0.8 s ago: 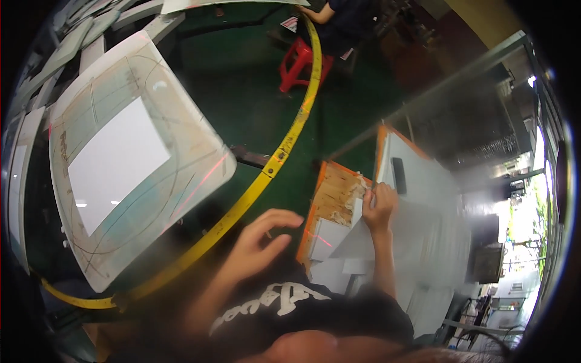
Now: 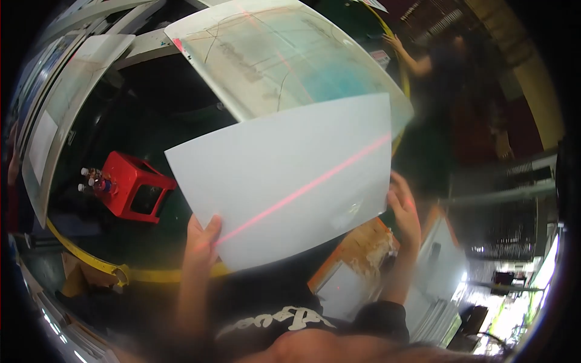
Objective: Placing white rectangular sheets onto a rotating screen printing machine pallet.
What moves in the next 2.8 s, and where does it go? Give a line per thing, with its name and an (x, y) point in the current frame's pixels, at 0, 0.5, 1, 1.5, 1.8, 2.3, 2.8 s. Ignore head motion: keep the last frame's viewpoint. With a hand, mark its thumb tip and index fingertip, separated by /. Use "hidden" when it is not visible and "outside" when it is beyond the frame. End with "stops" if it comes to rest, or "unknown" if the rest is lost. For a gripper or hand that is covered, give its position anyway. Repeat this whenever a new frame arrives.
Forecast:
white glossy rectangular sheet: (289, 181) (305, 129) (276, 124) (273, 124) stops
left hand: (217, 215)/(215, 196) (217, 190)/(212, 169) (225, 201)/(221, 185) (225, 200)/(221, 187) stops
right hand: (392, 190)/(397, 171) (370, 120)/(369, 111) (350, 109)/(349, 99) (347, 107)/(347, 97) stops

